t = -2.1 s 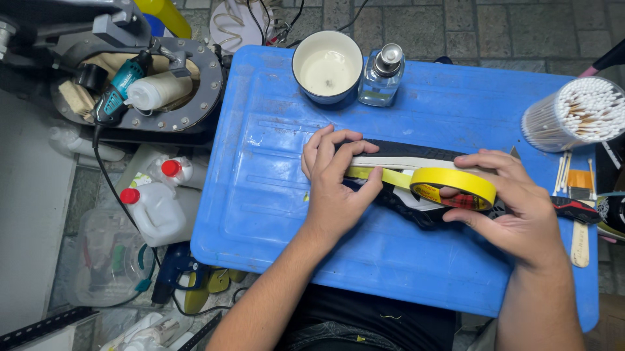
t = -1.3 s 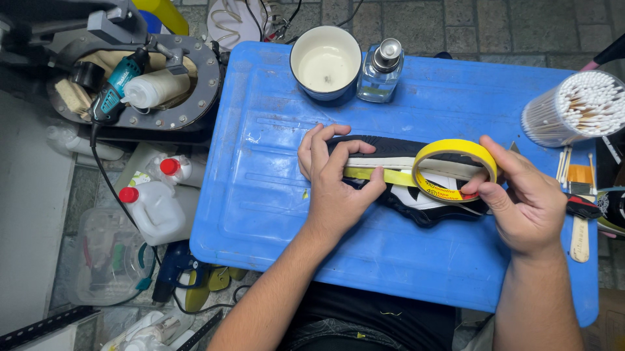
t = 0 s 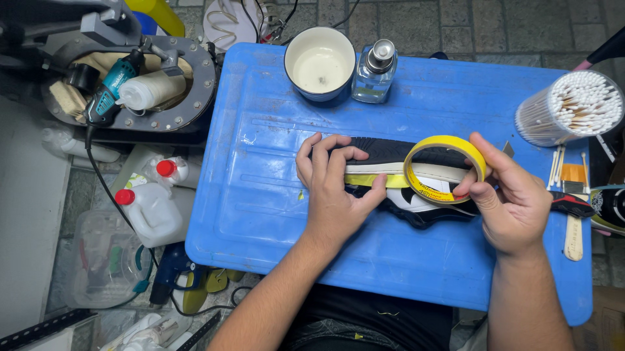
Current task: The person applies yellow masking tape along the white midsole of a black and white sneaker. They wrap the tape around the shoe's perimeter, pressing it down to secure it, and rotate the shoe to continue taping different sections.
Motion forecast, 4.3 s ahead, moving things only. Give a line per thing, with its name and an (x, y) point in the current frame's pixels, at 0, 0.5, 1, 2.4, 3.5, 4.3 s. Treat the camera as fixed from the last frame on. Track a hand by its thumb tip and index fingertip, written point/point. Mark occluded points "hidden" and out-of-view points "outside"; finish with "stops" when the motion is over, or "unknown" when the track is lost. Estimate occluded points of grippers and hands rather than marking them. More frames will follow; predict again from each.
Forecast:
roll of yellow masking tape: (444, 170) (442, 177) (448, 180) (450, 187) (443, 170) (446, 164)
left hand: (380, 178)/(362, 158) (377, 185)/(355, 165) (378, 190)/(357, 169) (390, 191)/(383, 167) (392, 179)/(383, 161) (388, 173)/(387, 146)
right hand: (469, 184)/(478, 139) (469, 191)/(477, 156) (464, 183)/(480, 157) (468, 196)/(474, 166) (464, 174)/(467, 140) (448, 169)/(473, 129)

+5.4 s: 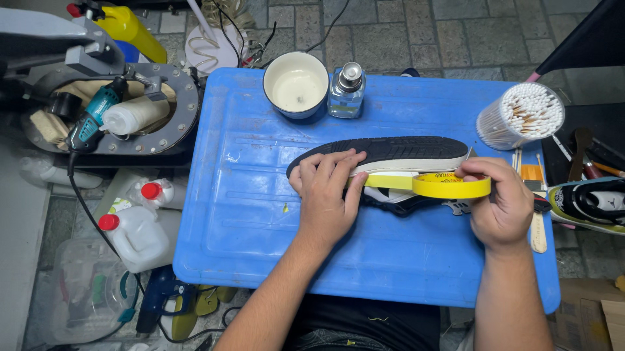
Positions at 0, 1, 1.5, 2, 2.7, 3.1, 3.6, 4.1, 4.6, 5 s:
roll of yellow masking tape: (451, 185) (450, 183) (442, 189) (443, 192) (443, 195) (442, 199) (440, 206) (451, 202) (444, 210) (453, 198)
left hand: (363, 175)/(362, 155) (357, 186)/(352, 160) stops
right hand: (465, 176)/(471, 164) (468, 197)/(474, 178) (461, 207)/(462, 186) (462, 208)/(463, 187) (466, 207)/(469, 185) (469, 217)/(467, 192) (465, 224)/(464, 202) (467, 188)/(466, 181) (469, 190)/(469, 196) (472, 180)/(480, 185)

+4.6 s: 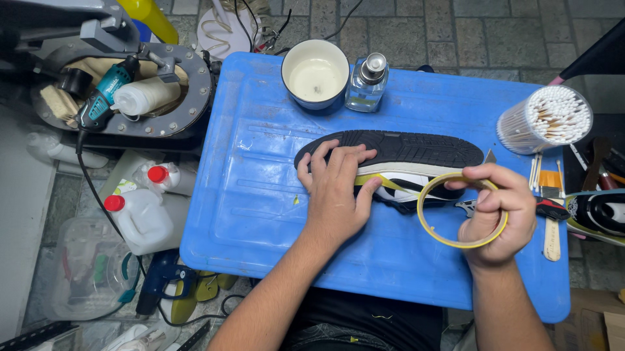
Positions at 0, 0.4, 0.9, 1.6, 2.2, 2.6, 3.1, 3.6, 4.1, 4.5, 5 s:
roll of yellow masking tape: (462, 211) (471, 199) (461, 198) (460, 185) (460, 186) (458, 187) (454, 186) (462, 185) stops
left hand: (376, 182)/(370, 155) (376, 181)/(369, 153) (378, 176)/(368, 153) (386, 175)/(384, 150) (388, 172)/(388, 148) (385, 172)/(389, 150) (389, 170)/(388, 149) (392, 169)/(389, 148) (400, 169)/(388, 149) (384, 168)/(392, 143) (403, 172)/(404, 146)
right hand: (490, 191)/(489, 197) (492, 181)/(500, 187) (473, 191)/(493, 178) (482, 200)/(516, 190) (477, 196)/(512, 191) (478, 197)/(503, 192) (478, 196)/(495, 191) (485, 196)/(505, 189) (487, 191)/(511, 187) (490, 192)/(514, 186) (478, 190)/(513, 188)

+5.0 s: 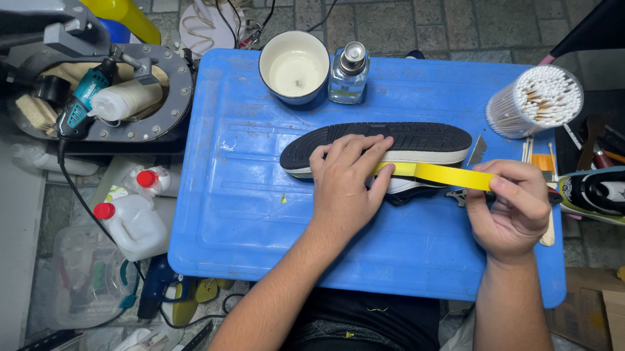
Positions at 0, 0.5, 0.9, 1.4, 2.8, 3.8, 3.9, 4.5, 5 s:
black and white sneaker: (377, 160) (375, 161) (373, 161) (374, 160) (372, 167) (361, 170) stops
roll of yellow masking tape: (454, 176) (469, 185) (476, 184) (475, 183) (466, 198) (457, 205) (456, 206) (462, 208) (465, 208)
left hand: (389, 169)/(389, 142) (388, 169)/(387, 144) (394, 169)/(385, 144) (404, 167)/(384, 145) (401, 219)/(392, 135) (395, 183)/(400, 148) (394, 184)/(400, 150) (398, 183)/(399, 151) (404, 189)/(398, 152)
right hand: (467, 183)/(501, 181) (481, 186)/(509, 191) (487, 188)/(514, 193) (487, 187)/(514, 191) (467, 195)/(501, 165) (456, 200)/(473, 192) (456, 202)/(472, 194) (466, 203)/(479, 193) (469, 203)/(482, 195)

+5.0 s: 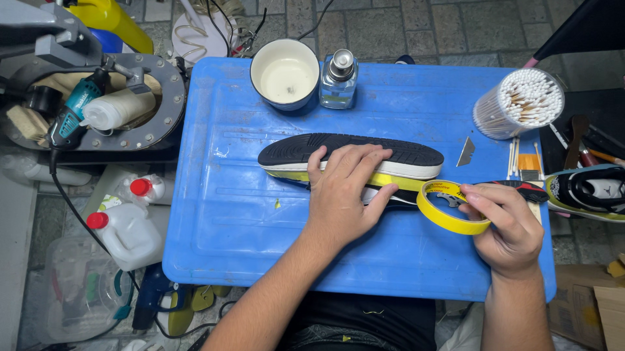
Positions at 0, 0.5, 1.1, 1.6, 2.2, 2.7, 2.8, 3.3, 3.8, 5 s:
roll of yellow masking tape: (453, 207) (454, 204) (457, 202) (454, 204) (458, 201) (462, 199) (462, 199) (466, 200) (459, 196) (461, 205)
left hand: (394, 189)/(387, 153) (394, 181)/(386, 154) (399, 183)/(393, 150) (405, 183)/(393, 150) (405, 176)/(393, 151) (367, 168)/(382, 149) (365, 165)/(378, 148) (310, 170)/(329, 144) (380, 187)/(384, 135) (399, 215)/(420, 153)
right hand: (457, 201)/(469, 194) (456, 199)/(471, 191) (474, 232)/(474, 205) (454, 235)/(476, 220) (463, 224)/(469, 213) (478, 225)/(469, 210) (479, 224)/(468, 210) (484, 223)/(469, 211) (471, 222)/(462, 212) (468, 229)/(476, 221)

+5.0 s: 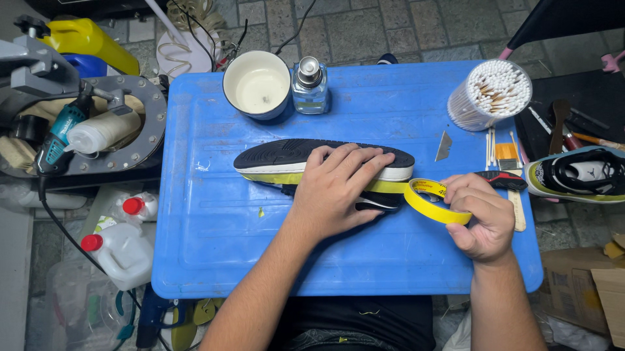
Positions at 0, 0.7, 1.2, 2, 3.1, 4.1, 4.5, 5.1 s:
roll of yellow masking tape: (436, 202) (440, 205) (439, 204) (439, 202) (443, 202) (442, 195) (437, 220) (446, 203)
left hand: (378, 216)/(390, 154) (376, 224)/(387, 160) (384, 224)/(387, 165) (400, 199)/(381, 169) (394, 182)/(385, 163) (392, 227)/(400, 156) (393, 226)/(400, 155) (390, 212)/(385, 153)
right hand: (443, 226)/(454, 217) (444, 233)/(459, 222) (435, 227)/(457, 219) (432, 221)/(454, 217) (437, 220)/(459, 215) (442, 223)/(453, 217) (418, 249)/(449, 243) (431, 225)/(458, 223)

